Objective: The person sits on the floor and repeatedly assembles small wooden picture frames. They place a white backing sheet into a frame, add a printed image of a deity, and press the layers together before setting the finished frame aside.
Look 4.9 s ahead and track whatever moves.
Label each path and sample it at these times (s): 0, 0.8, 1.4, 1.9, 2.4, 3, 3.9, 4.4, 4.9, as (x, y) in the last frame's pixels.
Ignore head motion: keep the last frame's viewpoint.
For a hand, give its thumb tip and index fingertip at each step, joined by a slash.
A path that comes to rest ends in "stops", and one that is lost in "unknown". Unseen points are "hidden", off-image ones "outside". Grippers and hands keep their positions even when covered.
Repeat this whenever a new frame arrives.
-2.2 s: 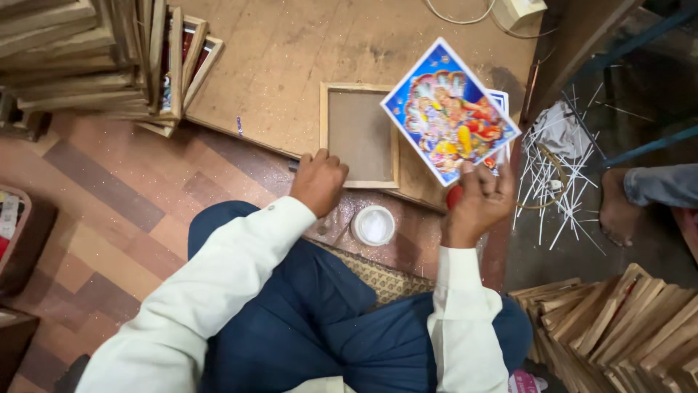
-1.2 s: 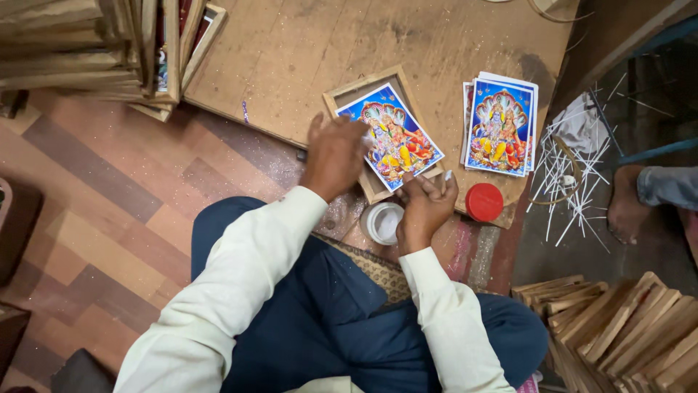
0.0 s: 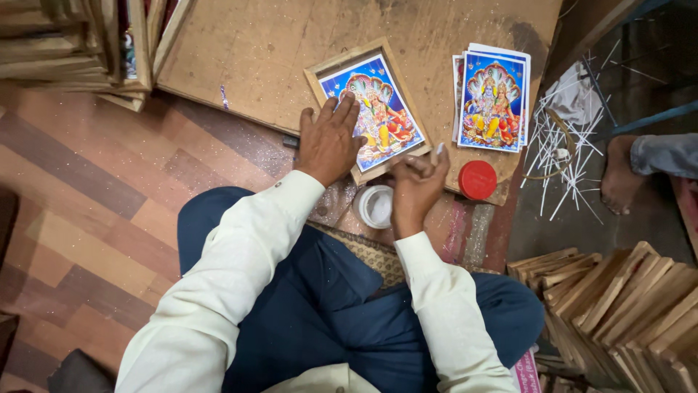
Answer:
blue deity print: (372, 112) (366, 109) (366, 106) (364, 104) (364, 103) (362, 101) stops
left hand: (363, 140)/(354, 102) (365, 141)/(351, 98) (363, 137)/(351, 93) (363, 134)/(351, 91) (362, 135)/(350, 91) (395, 103)/(383, 62) (350, 108)/(330, 68) (357, 114)/(335, 75) (366, 115)/(347, 71)
right hand: (395, 160)/(444, 144) (409, 158)/(442, 124) (404, 156)/(430, 122) (369, 154)/(414, 111) (366, 154)/(414, 112) (372, 151)/(413, 98) (357, 156)/(408, 100) (356, 144)/(401, 76) (387, 151)/(427, 98)

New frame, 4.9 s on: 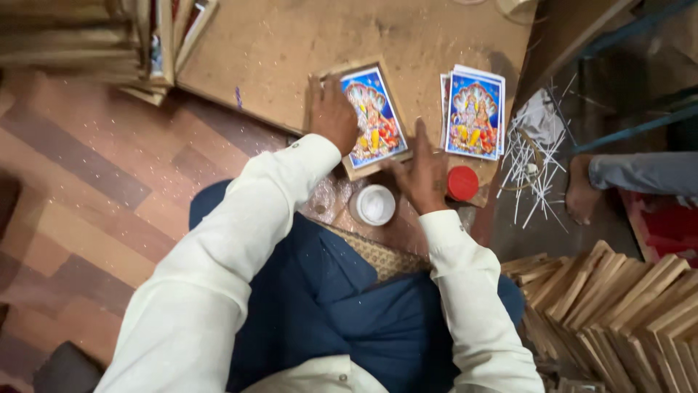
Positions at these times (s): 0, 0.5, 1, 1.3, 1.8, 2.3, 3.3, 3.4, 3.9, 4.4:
small wooden picture frame: (362, 118) (357, 119) (356, 118) (355, 116) (353, 118) (358, 111) (359, 108) (359, 109) (361, 108) (364, 100)
blue deity print: (365, 118) (357, 121) (357, 120) (356, 118) (354, 119) (358, 113) (359, 110) (359, 110) (361, 109) (364, 100)
left hand: (365, 133)/(348, 94) (396, 149)/(379, 82) (355, 161)/(373, 90) (379, 98)/(370, 65) (385, 114)/(346, 81) (386, 102)/(347, 69) (351, 119)/(365, 83) (346, 123)/(355, 75) (338, 162)/(333, 147) (337, 145)/(341, 140)
right hand: (384, 164)/(420, 119) (402, 171)/(419, 129) (401, 166)/(415, 127) (401, 166)/(413, 127) (396, 164)/(416, 129) (373, 170)/(402, 131) (371, 166)/(405, 124) (373, 167)/(403, 125) (371, 165)/(400, 125) (380, 147)/(409, 112)

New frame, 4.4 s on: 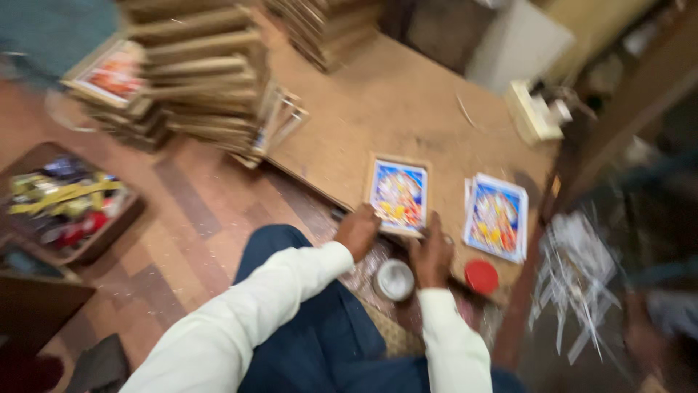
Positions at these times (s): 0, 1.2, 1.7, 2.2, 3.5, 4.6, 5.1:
blue deity print: (494, 218) (494, 218) (494, 218) (494, 218) (496, 204) (406, 208) (407, 208)
left hand: (371, 229)/(375, 224) (299, 32)/outside unknown
right hand: (407, 236)/(435, 210) (426, 232)/(442, 215) (432, 225)/(453, 208) (458, 224)/(526, 212) (478, 234)/(489, 214) (446, 234)/(447, 220) (423, 229)/(413, 206)

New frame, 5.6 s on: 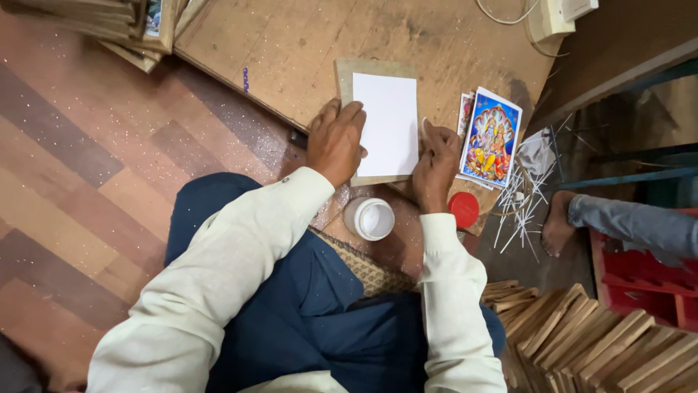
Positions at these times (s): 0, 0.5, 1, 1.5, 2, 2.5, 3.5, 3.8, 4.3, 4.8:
right hand: (421, 146)/(417, 125) (414, 148)/(403, 127) (426, 125)/(416, 91) (427, 108)/(414, 85) (400, 102)/(395, 87) (376, 107)/(363, 82) (370, 188)/(366, 170) (395, 190)/(387, 170) (366, 202)/(394, 167) (422, 190)/(416, 168)

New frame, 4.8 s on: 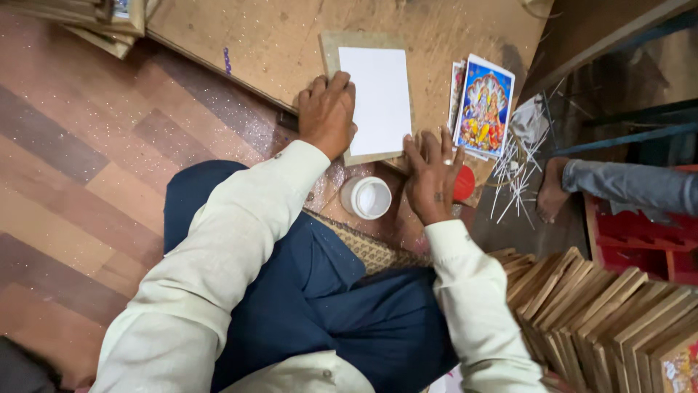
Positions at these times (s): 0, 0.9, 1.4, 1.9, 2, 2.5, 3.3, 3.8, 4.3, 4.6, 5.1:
blue deity print: (376, 100) (379, 99) (377, 100) (391, 104) (400, 106) (495, 127) (415, 77) (369, 93) (364, 100) stops
small wooden picture frame: (369, 97) (369, 97) (369, 97) (366, 97) (364, 96) (350, 84) (364, 100) stops
left hand: (351, 128)/(350, 92) (351, 124)/(353, 93) (349, 123)/(350, 95) (337, 122)/(321, 114) (341, 140)/(331, 140) (361, 146)/(374, 138) (312, 85)/(313, 73) (324, 79)/(327, 62) (349, 125)/(352, 97) (348, 125)/(352, 98) (350, 136)/(353, 100)
right hand: (415, 163)/(408, 141) (415, 150)/(411, 136) (410, 167)/(427, 136) (395, 155)/(403, 140) (425, 152)/(427, 143) (504, 147)/(504, 134) (446, 118)/(437, 109) (394, 141)/(391, 145) (386, 146)/(384, 148) (392, 150)/(390, 148) (395, 165)/(410, 124)

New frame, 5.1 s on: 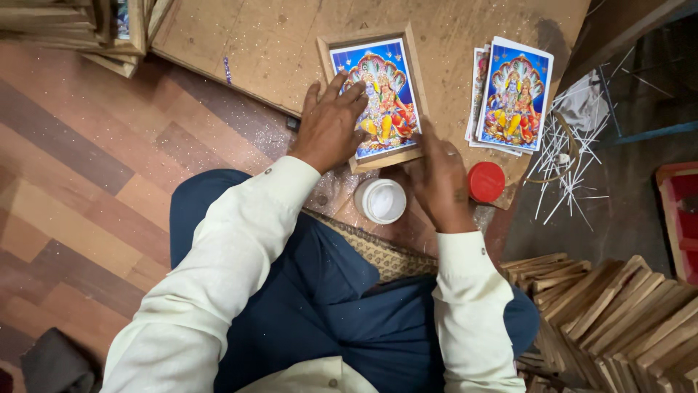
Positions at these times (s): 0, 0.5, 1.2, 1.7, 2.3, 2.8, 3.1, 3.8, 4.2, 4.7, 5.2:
left hand: (364, 137)/(366, 98) (365, 137)/(367, 101) (368, 142)/(367, 103) (358, 123)/(365, 103) (371, 116)/(376, 92) (411, 86)/(403, 43) (389, 93)/(373, 55) (350, 84)/(345, 75) (346, 81)/(348, 74) (369, 80)/(366, 62) (415, 108)/(403, 57)
right hand: (414, 166)/(428, 120) (407, 163)/(408, 125) (404, 160)/(402, 125) (397, 157)/(417, 111) (374, 153)/(424, 102) (370, 154)/(421, 113) (360, 155)/(422, 112) (361, 82)/(409, 35) (365, 148)/(412, 84) (384, 149)/(423, 99) (404, 154)/(439, 116)

